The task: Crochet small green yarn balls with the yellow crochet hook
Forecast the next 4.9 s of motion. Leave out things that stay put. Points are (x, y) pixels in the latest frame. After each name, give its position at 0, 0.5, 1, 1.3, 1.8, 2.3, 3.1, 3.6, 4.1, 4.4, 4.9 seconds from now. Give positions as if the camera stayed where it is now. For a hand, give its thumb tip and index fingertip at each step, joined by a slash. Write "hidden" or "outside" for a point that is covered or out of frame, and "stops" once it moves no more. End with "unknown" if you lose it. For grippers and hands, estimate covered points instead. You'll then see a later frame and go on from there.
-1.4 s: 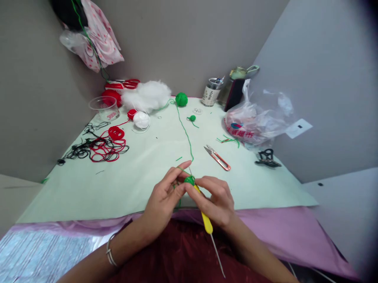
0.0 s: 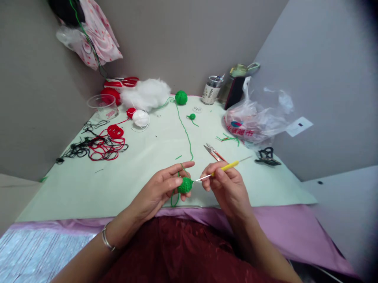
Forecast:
yellow crochet hook: (227, 167) (227, 177) (227, 169) (225, 182) (212, 227) (236, 190) (225, 179) (223, 170) (221, 165) (216, 165) (217, 166)
left hand: (186, 177)/(196, 164) (197, 191)/(191, 161) (194, 190)/(191, 163) (192, 187)/(193, 162) (191, 186)/(193, 164) (190, 191)/(189, 159) (196, 194)/(195, 162) (194, 194)/(193, 160) (194, 194)/(189, 158) (194, 193)/(196, 161) (195, 193)/(193, 160)
right hand: (214, 168)/(207, 174) (204, 177)/(197, 177) (208, 174)/(198, 177) (200, 183)/(190, 184) (194, 196)/(182, 197) (208, 186)/(202, 183) (202, 178)/(196, 177) (207, 171)/(199, 174) (210, 165)/(203, 171) (204, 165)/(199, 172) (204, 170)/(197, 175)

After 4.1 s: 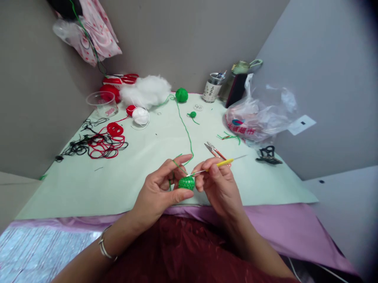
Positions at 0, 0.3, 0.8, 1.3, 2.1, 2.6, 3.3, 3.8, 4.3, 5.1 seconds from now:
yellow crochet hook: (223, 164) (217, 164) (219, 164) (226, 180) (229, 213) (229, 168) (224, 172) (230, 172) (207, 221) (232, 177)
green crocheted ball piece: (187, 183) (186, 186) (184, 185) (182, 185) (187, 183) (177, 185) (185, 183) (185, 184) (186, 179) (182, 184)
left hand: (195, 193)/(190, 157) (195, 192)/(198, 160) (196, 192)/(194, 159) (193, 189)/(193, 160) (190, 181)/(193, 158) (179, 173)/(195, 168) (191, 189)/(193, 165) (193, 191)/(194, 168) (190, 179)/(189, 163) (184, 179)/(191, 164)
right hand: (212, 163)/(204, 170) (206, 164)/(200, 170) (206, 168)/(199, 174) (198, 182)/(188, 185) (201, 191)/(195, 186) (215, 169)/(206, 173) (207, 173)/(199, 174) (208, 177)/(197, 181) (191, 190)/(179, 186) (212, 176)/(203, 177)

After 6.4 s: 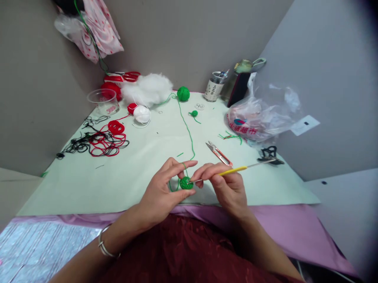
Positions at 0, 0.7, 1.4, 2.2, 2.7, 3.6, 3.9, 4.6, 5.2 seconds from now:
yellow crochet hook: (232, 171) (228, 178) (228, 165) (230, 191) (235, 206) (235, 181) (228, 172) (224, 173) (238, 172)
green crocheted ball piece: (186, 183) (189, 185) (186, 182) (190, 185) (188, 181) (192, 178) (191, 180) (187, 179) (186, 179)
left hand: (194, 189)/(198, 162) (194, 191)/(194, 160) (189, 186)/(194, 161) (197, 190)/(194, 160) (191, 179)/(196, 163) (191, 176)/(197, 163) (190, 173)/(195, 161) (190, 172)/(190, 153) (185, 169)/(192, 171)
right hand: (213, 176)/(202, 180) (208, 179)/(197, 180) (215, 170)/(204, 176) (202, 184)/(190, 184) (203, 187)/(201, 182) (207, 174)/(199, 172) (204, 167)/(194, 167) (202, 168)/(192, 167) (213, 164)/(204, 165)

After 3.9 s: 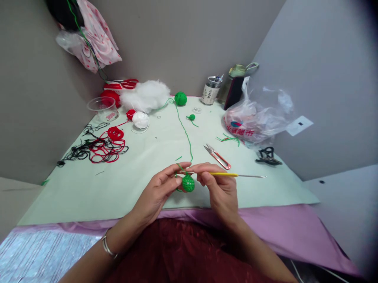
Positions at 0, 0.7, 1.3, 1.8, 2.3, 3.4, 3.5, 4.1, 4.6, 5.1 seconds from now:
yellow crochet hook: (223, 175) (219, 176) (232, 175) (232, 179) (222, 181) (220, 178) (220, 178) (232, 173) (201, 207) (215, 173)
left hand: (187, 177)/(192, 165) (186, 176)/(187, 157) (182, 173)/(188, 174) (183, 174)/(186, 176) (185, 177)/(189, 175) (188, 186)/(189, 161) (188, 185)/(187, 157) (181, 175)/(185, 158) (188, 173)/(187, 157) (189, 180)/(185, 156)
right hand: (200, 171)/(190, 171) (198, 172)/(188, 171) (209, 168)/(200, 168) (208, 173)/(198, 173) (198, 178)/(189, 176) (197, 177)/(191, 177) (197, 177)/(190, 177) (210, 170)/(204, 171) (189, 180)/(178, 174) (192, 169)/(185, 169)

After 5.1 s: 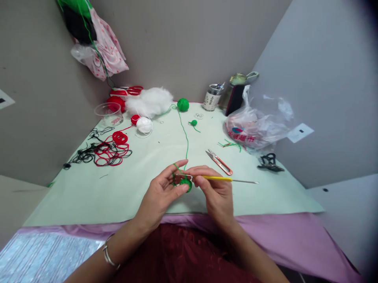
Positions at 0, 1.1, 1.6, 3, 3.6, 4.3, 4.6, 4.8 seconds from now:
yellow crochet hook: (217, 178) (217, 180) (206, 211) (219, 175) (220, 182) (227, 172) (226, 168) (218, 175)
green crocheted ball piece: (187, 185) (189, 191) (188, 194) (187, 191) (179, 188) (180, 197) (178, 199) (185, 198)
left hand: (192, 184)/(188, 161) (192, 178)/(190, 159) (192, 179)/(187, 157) (194, 179)/(189, 161) (190, 176)/(183, 155) (192, 178)/(189, 158) (191, 181)/(189, 167) (193, 181)/(187, 186)
right hand: (195, 174)/(188, 174) (194, 176)/(187, 175) (190, 183)/(182, 178) (198, 171)/(191, 173) (196, 177)/(188, 176) (207, 170)/(200, 172) (210, 168)/(205, 174) (196, 175)/(188, 178)

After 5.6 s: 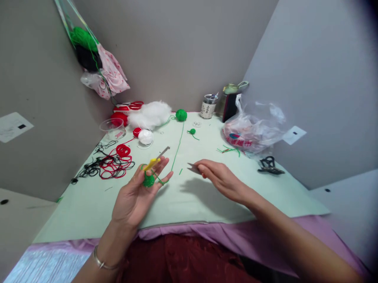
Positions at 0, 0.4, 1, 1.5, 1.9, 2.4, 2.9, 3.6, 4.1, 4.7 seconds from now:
yellow crochet hook: (152, 164) (161, 166) (155, 162) (159, 167) (160, 167) (163, 163) (196, 193) (230, 143) (202, 158) (210, 150)
green crocheted ball piece: (149, 180) (154, 183) (150, 184) (153, 184) (153, 184) (150, 183) (170, 195) (164, 187) (170, 165) (176, 161)
red thread snips: (198, 169) (172, 182) (186, 178) (172, 178) (171, 178) (183, 179) (186, 180) (190, 183) stops
left hand: (147, 166)/(147, 175) (154, 169)/(153, 174) (148, 166)/(148, 174) (153, 169)/(153, 175) (154, 169)/(153, 175) (152, 168)/(152, 173) (179, 180)/(178, 186) (183, 182)/(180, 186) (182, 166)/(182, 168) (181, 159)/(181, 158)
right hand: (199, 166)/(192, 171) (164, 188)/(173, 184) (178, 183)/(183, 179) (165, 184)/(169, 176) (164, 184)/(169, 177) (177, 185)/(183, 180) (178, 186)/(172, 181) (215, 133)/(204, 134) (183, 161)/(184, 167) (194, 149)/(193, 155)

